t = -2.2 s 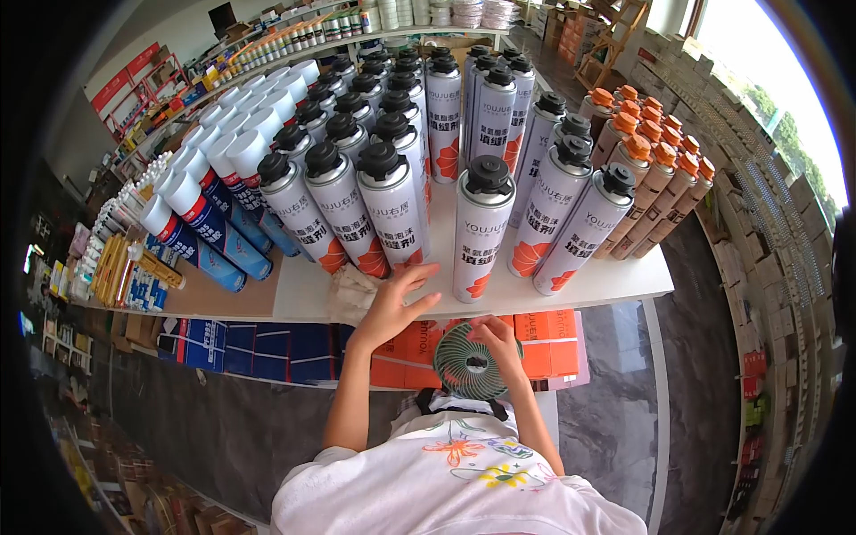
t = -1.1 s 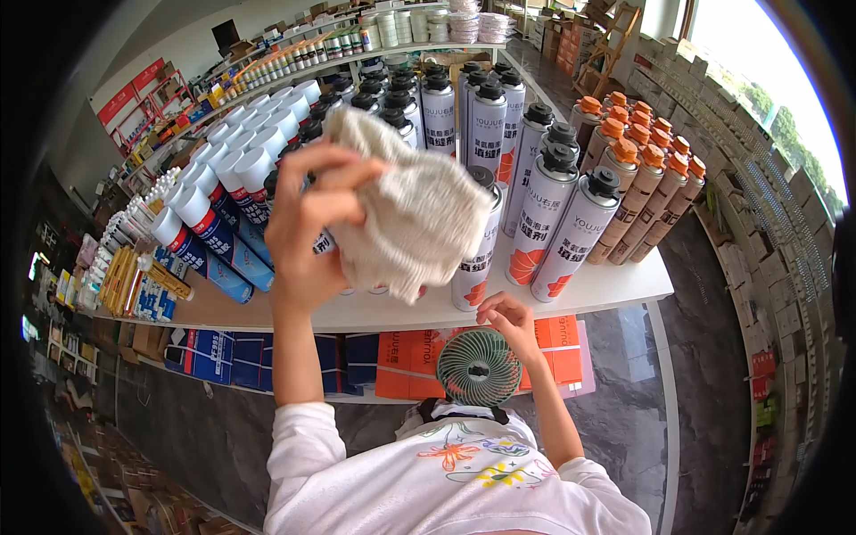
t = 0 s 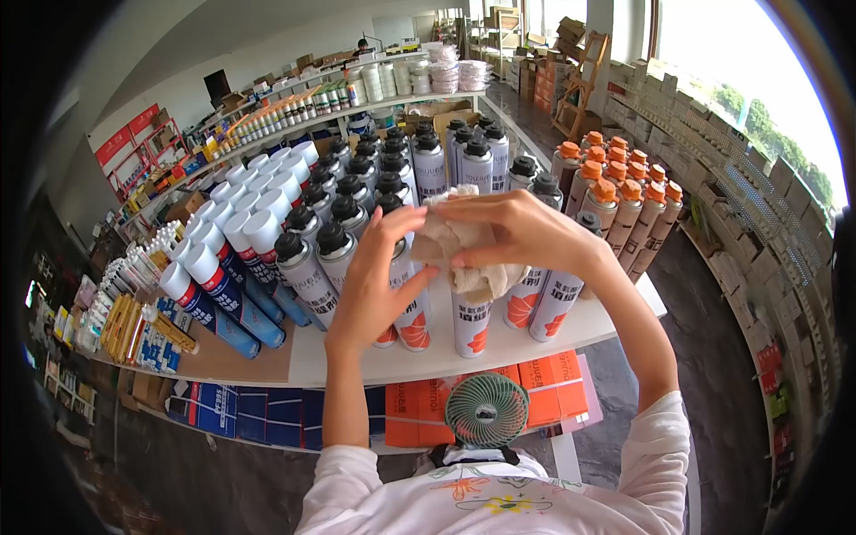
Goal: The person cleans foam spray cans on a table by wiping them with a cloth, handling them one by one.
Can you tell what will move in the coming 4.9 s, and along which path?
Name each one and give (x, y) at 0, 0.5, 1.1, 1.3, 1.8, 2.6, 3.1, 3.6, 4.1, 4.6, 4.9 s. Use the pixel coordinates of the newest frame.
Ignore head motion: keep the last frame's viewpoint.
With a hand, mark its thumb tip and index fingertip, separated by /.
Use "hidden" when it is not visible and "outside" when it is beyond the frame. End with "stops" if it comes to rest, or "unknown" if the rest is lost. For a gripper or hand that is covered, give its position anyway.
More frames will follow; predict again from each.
off-white cloth: (465, 246) (458, 243) (456, 226) (457, 236) (469, 233) (468, 233) (517, 223) (462, 236) (454, 231) (461, 248) (458, 231)
white foam spray can with black cap: (471, 310) (471, 310) (471, 293) (467, 305) (483, 297) (481, 299) (482, 280) (478, 294) (475, 307) stops
left hand: (427, 264)/(420, 223) (467, 328)/(445, 289) (490, 327)/(464, 294) (490, 332)/(465, 297) (495, 325)/(471, 294) (489, 325)/(473, 286) (489, 324)/(472, 294) (488, 325)/(472, 291) (502, 322)/(473, 299) (493, 325)/(478, 291) (497, 327)/(480, 286)
right hand: (458, 264)/(437, 204) (461, 261)/(438, 212) (456, 239)/(464, 202) (469, 261)/(456, 214) (464, 235)/(482, 221) (469, 233)/(484, 209) (540, 220)/(528, 217) (481, 242)/(489, 203) (464, 250)/(478, 207) (484, 266)/(471, 223) (461, 265)/(480, 223)

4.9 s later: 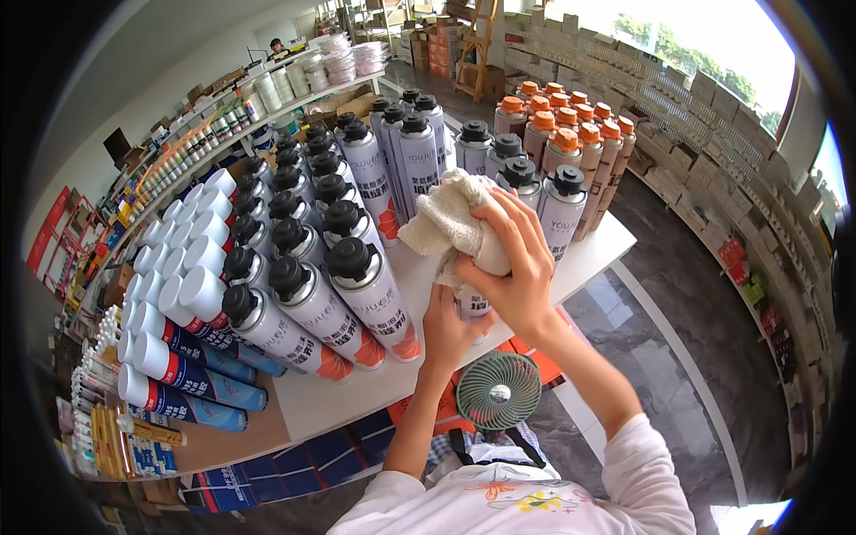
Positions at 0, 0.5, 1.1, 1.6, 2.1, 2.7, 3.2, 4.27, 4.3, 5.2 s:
off-white cloth: (455, 225) (527, 215) (461, 236) (485, 232) (491, 241) (545, 259) (527, 417) (456, 276) (455, 277) (457, 290)
white foam spray can with black cap: (472, 296) (474, 275) (471, 304) (456, 273) (462, 280) (472, 271) (473, 275) (476, 271) (475, 272) (468, 269)
left hand: (496, 311)/(463, 273) (490, 314)/(467, 292) (488, 314)/(466, 281) (483, 315)/(464, 288) (488, 317)/(464, 289) (492, 319)/(454, 283) (520, 417)/(537, 407) (477, 279)/(444, 245) (476, 278)/(444, 245) (454, 287)/(457, 247)
right hand: (457, 261)/(471, 208) (539, 215)/(529, 191) (475, 261)/(469, 206) (502, 230)/(505, 192) (495, 259)/(507, 203) (555, 258)/(560, 223) (513, 393)/(510, 357) (459, 284)/(491, 217) (459, 284)/(491, 217) (458, 285)/(480, 213)

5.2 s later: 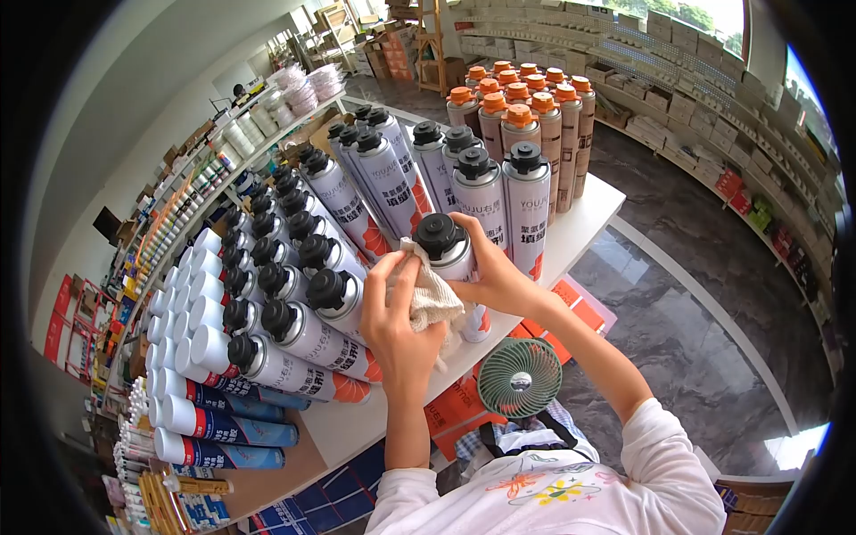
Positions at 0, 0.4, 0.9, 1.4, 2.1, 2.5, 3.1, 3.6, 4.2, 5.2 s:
off-white cloth: (432, 296) (435, 290) (448, 287) (442, 288) (443, 276) (438, 279) (451, 277) (450, 278) (416, 300) (446, 280)
white foam spray can with black cap: (452, 269) (451, 267) (457, 263) (452, 258) (455, 249) (454, 248) (452, 242) (448, 241) (450, 257) (465, 251)
left hand: (431, 293)/(421, 255) (438, 292)/(425, 249) (437, 293)/(436, 247) (437, 294)/(437, 247) (442, 277)/(433, 238) (437, 269)/(433, 241) (444, 275)/(446, 240) (445, 278)/(445, 240) (414, 279)/(404, 249) (443, 282)/(438, 234)
right hand: (437, 289)/(442, 214) (430, 288)/(447, 212) (433, 289)/(451, 212) (426, 285)/(447, 216) (429, 273)/(468, 211) (430, 274)/(469, 214) (427, 272)/(470, 212) (423, 273)/(471, 215) (428, 272)/(470, 210) (431, 271)/(469, 218)

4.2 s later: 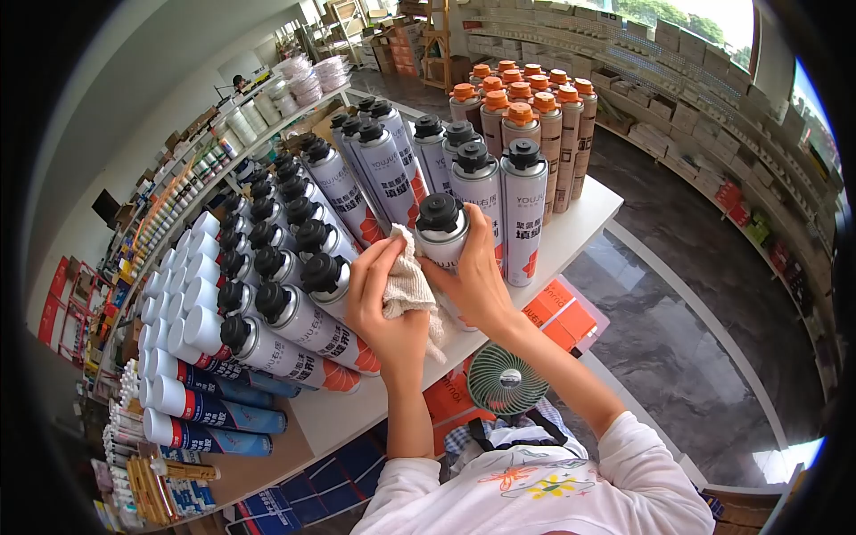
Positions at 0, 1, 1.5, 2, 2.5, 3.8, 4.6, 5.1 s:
off-white cloth: (409, 286) (439, 269) (432, 272) (445, 264) (449, 264) (441, 269) (442, 272) (413, 282)
white foam spray can with black cap: (445, 249) (457, 244) (459, 250) (457, 238) (459, 237) (460, 239) (463, 239) (457, 246)
left hand: (408, 267)/(399, 235) (436, 271)/(434, 223) (432, 266)/(432, 229) (442, 262)/(441, 225) (443, 262)/(446, 230) (447, 259)/(447, 229) (440, 261)/(447, 236) (422, 263)/(417, 248)
right hand: (423, 262)/(466, 202) (426, 261)/(465, 211) (442, 276)/(454, 201) (430, 264)/(467, 212) (437, 261)/(469, 212) (434, 263)/(471, 214) (440, 264)/(473, 214) (435, 272)/(474, 209)

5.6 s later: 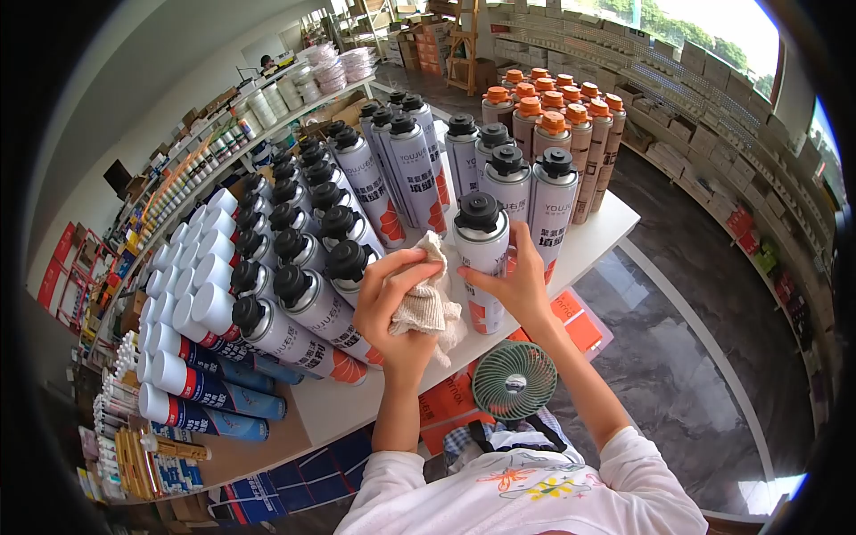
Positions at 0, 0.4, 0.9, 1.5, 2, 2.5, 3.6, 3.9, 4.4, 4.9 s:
off-white cloth: (427, 300) (426, 308) (450, 278) (455, 271) (463, 276) (463, 276) (465, 295) (456, 295) (463, 300) (458, 304)
left hand: (436, 283)/(431, 263) (436, 295)/(435, 270) (458, 267)/(457, 239) (453, 261)/(455, 239) (461, 269)/(462, 247) (467, 273)/(458, 240) (471, 294)/(466, 265) (475, 286)/(450, 265) (476, 296)/(464, 268) (469, 293)/(460, 258)
right hand: (460, 274)/(493, 223) (471, 289)/(489, 217) (454, 290)/(482, 241) (455, 289)/(489, 248) (452, 288)/(490, 249) stops

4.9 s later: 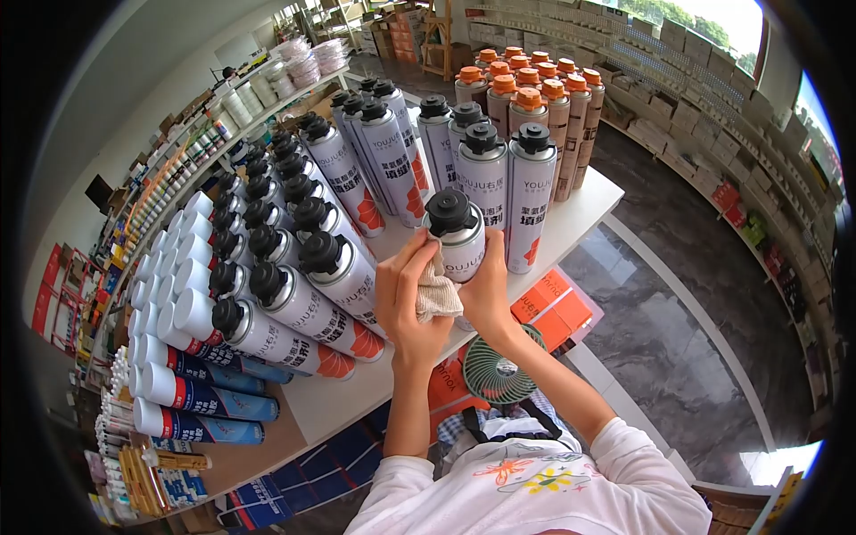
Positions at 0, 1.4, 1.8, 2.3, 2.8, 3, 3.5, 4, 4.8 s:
off-white cloth: (437, 290) (435, 294) (431, 288) (432, 300) (444, 295) (455, 297) (437, 290) (436, 296) (444, 295)
left hand: (448, 278)/(436, 241) (442, 291)/(440, 244) (445, 290)/(438, 244) (445, 297)/(441, 251) (446, 288)/(456, 233) (451, 290)/(462, 232) (451, 290)/(437, 241) (452, 288)/(428, 256) (449, 293)/(448, 237)
right hand: (427, 274)/(470, 232) (427, 275)/(470, 232) (428, 275)/(470, 234) (430, 277)/(471, 233) (430, 275)/(472, 231) (423, 278)/(470, 233) (431, 277)/(472, 230) (461, 296)/(457, 220) (438, 287)/(449, 228)

